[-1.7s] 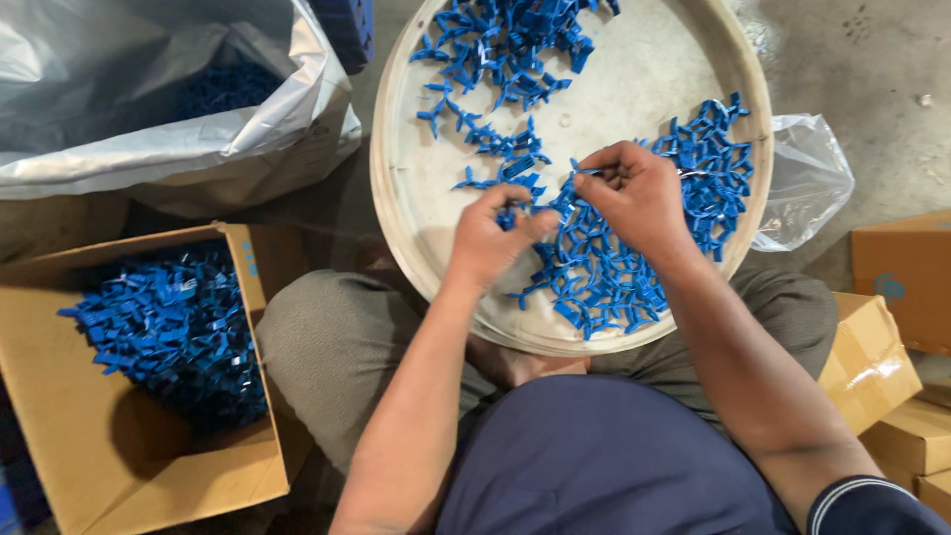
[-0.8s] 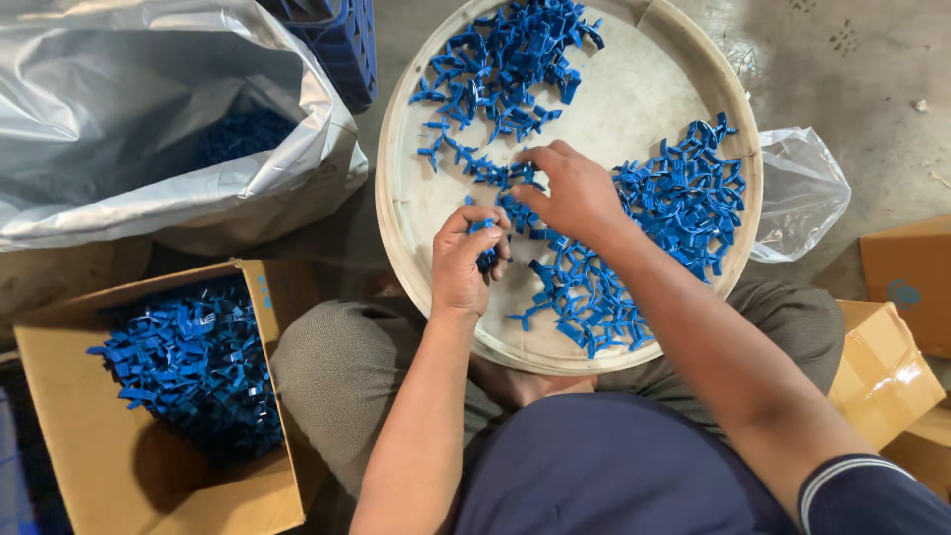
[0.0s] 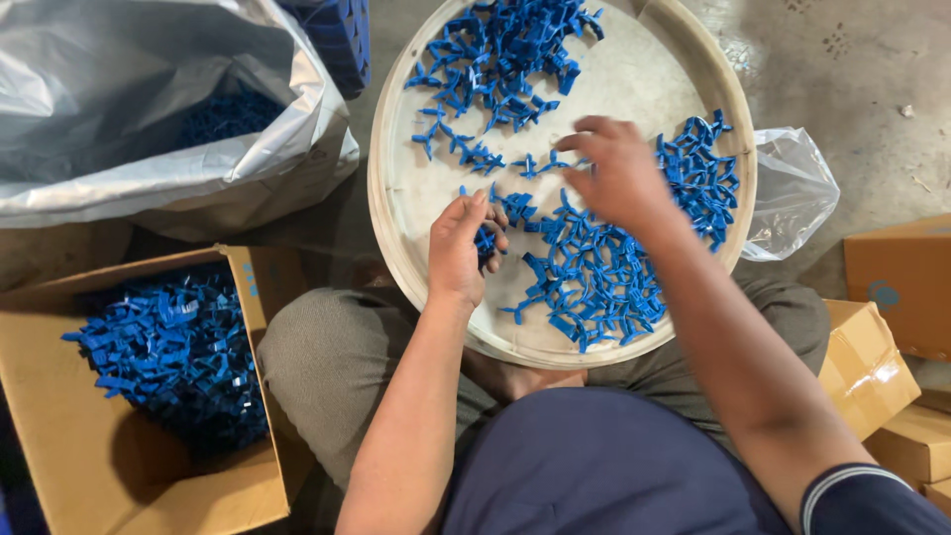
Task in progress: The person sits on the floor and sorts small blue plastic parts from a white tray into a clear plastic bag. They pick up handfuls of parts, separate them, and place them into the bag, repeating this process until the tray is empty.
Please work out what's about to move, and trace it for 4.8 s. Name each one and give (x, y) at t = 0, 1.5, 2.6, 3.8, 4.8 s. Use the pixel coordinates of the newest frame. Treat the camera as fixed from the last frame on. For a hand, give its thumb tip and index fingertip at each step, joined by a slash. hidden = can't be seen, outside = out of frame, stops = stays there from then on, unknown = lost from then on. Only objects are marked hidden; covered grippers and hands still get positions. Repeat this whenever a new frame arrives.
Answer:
handful of blue plastic parts: (484, 239) (461, 230) (434, 219) (485, 222) (420, 212)
left hand: (480, 196)/(487, 217) (437, 189)/(455, 189) (432, 187)/(442, 195) (506, 209)/(507, 232) (435, 181)/(438, 181)
right hand: (566, 176)/(561, 152) (514, 212)/(515, 181) (532, 247)/(535, 226) (524, 208)/(523, 170) (482, 175)/(505, 171)

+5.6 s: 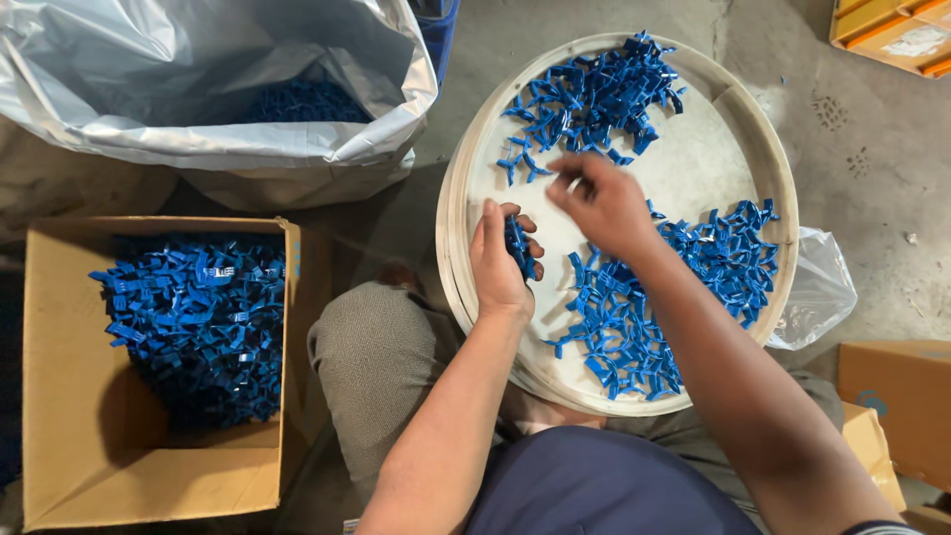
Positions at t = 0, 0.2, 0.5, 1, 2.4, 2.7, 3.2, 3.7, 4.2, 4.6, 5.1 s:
handful of blue plastic parts: (517, 245) (515, 244) (506, 239) (522, 251) (540, 269) (541, 275) (550, 280) (534, 260) (553, 262) (544, 261) (540, 257)
left hand: (488, 208)/(516, 214) (529, 214)/(525, 222) (522, 221)/(520, 219) (550, 222)/(539, 238) (542, 225)/(546, 221) (550, 239)/(551, 232) (553, 231)/(559, 252) (551, 229)/(552, 241) (586, 256)/(581, 268) (578, 253)/(569, 268) (583, 250)/(563, 264)
right hand: (551, 194)/(553, 166) (527, 197)/(518, 158) (568, 234)/(563, 218) (567, 248)/(580, 243) (621, 276)/(623, 269) (576, 244)/(586, 217) (623, 200)/(629, 169) (600, 248)/(602, 238) (611, 236)/(609, 238) (586, 257)/(598, 243) (621, 227)/(630, 220)

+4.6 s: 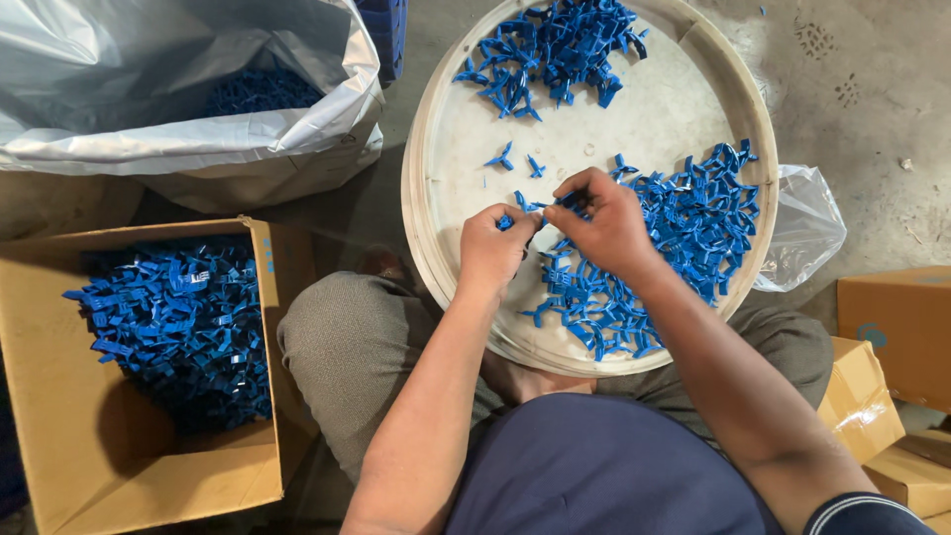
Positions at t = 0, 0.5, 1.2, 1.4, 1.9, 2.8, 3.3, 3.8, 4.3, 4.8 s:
handful of blue plastic parts: (507, 224) (501, 221) (492, 226) (490, 228) (492, 231) (468, 219) (461, 205) (434, 150) (194, 33) hidden
left hand: (540, 213)/(533, 229) (542, 208)/(526, 225) (488, 183)/(492, 195) (487, 185)/(489, 193) (465, 180)/(484, 189) (450, 173)/(466, 190) (460, 157)/(468, 175) (415, 98)/(426, 119) outside (538, 317)/(507, 233)
right hand: (548, 216)/(559, 200) (579, 180)/(588, 171) (530, 182)/(543, 173) (540, 169)/(556, 161) (522, 172)/(536, 166) (522, 268)/(514, 242) (566, 238)/(557, 230) (648, 215)/(665, 199) (645, 217)/(659, 207) (699, 210)/(709, 202)

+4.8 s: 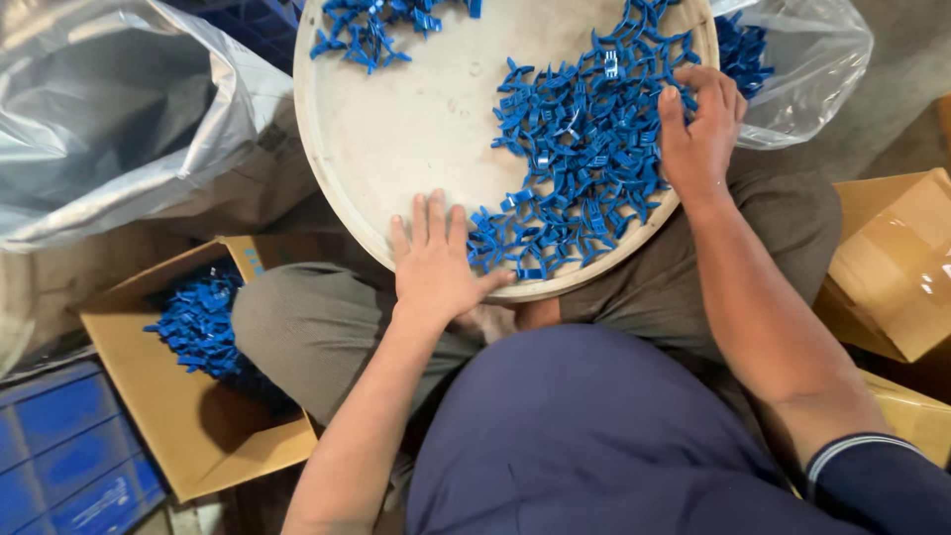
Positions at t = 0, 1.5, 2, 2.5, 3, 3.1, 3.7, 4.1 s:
small cluster of blue plastic parts: hidden outside (383, 174) (403, 187) (415, 205) stops
large pile of blue plastic parts: (587, 149) (587, 149) (587, 149) (569, 143) (578, 141) (571, 156) (566, 153) (576, 145)
left hand: (508, 279)/(451, 206) (422, 23)/outside (448, 180)/(393, 138) (475, 183)/(393, 126) (575, 194)/(499, 126) (565, 176)/(484, 114) (543, 148)/(476, 103) (549, 144)/(483, 100)
right hand: (664, 92)/(678, 75) (626, 114)/(648, 84) (606, 100)/(627, 74) (551, 185)/(568, 127) (590, 144)/(648, 88) (592, 135)/(654, 80) (579, 116)/(631, 51) (565, 113)/(607, 39)

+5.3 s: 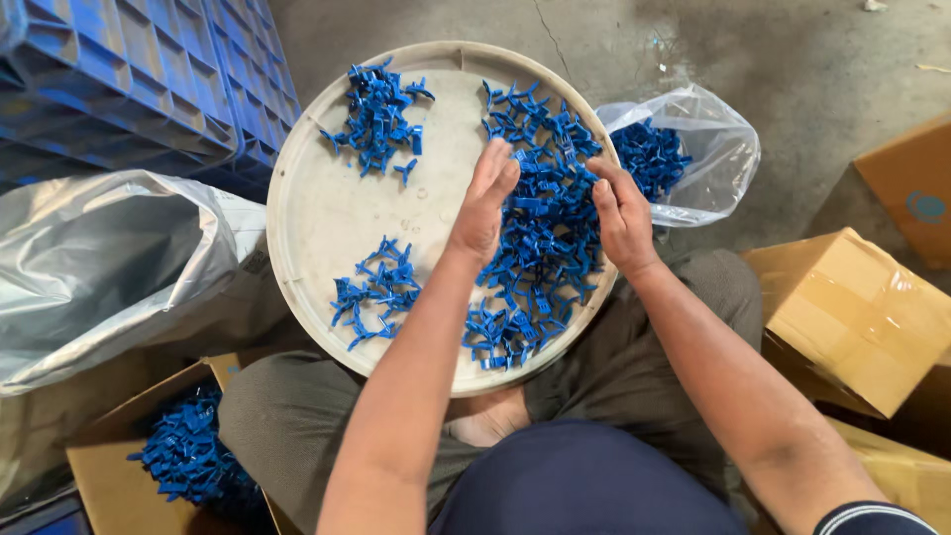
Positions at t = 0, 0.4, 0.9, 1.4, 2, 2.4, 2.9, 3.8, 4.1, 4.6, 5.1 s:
handful of blue plastic parts: hidden hidden hidden hidden (401, 267) (324, 246) (314, 249) (320, 256) (350, 253) (320, 262) (340, 262)
left hand: (518, 171)/(504, 144) (294, 250)/(296, 247) (344, 247)/(333, 241) (366, 262)/(361, 246) (408, 268)/(409, 271) (313, 241)/(329, 243) (325, 239)/(324, 231) (324, 234)/(343, 239) (359, 237)/(378, 253) (306, 239)/(309, 233) (352, 239)/(364, 251)
right hand: (598, 185)/(592, 166) (579, 203)/(580, 186) (421, 314)/(414, 276) (434, 283)/(432, 269) (423, 275)/(425, 263) (445, 256)/(438, 242) (414, 256)/(413, 236) (414, 264)/(408, 253) (385, 251)/(391, 239) (395, 297)/(388, 278) (404, 240)/(411, 233)

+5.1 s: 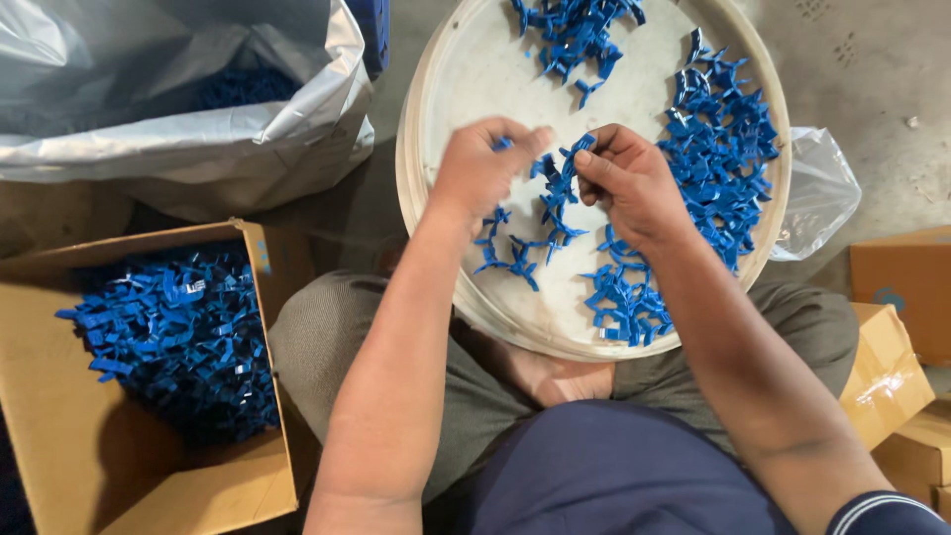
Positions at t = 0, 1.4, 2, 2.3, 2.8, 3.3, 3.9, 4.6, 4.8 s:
handful of blue plastic parts: (504, 146) (508, 138) (498, 143) (498, 145) (488, 135) (494, 146) (502, 148) (562, 191) (561, 198)
left hand: (547, 125)/(537, 145) (552, 120)/(537, 130) (503, 87)/(510, 108) (510, 94)/(514, 105) (500, 113)/(502, 88) (515, 100)/(513, 108) (529, 111)/(523, 121) (594, 200)/(570, 202) (597, 189)/(597, 199)
right hand: (583, 153)/(587, 149) (557, 185)/(550, 173) (586, 174)/(583, 148) (583, 185)/(572, 181) (657, 154)/(656, 141) (564, 222)/(561, 212) (559, 225)/(561, 215) (600, 167)/(608, 167) (629, 147)/(636, 149)

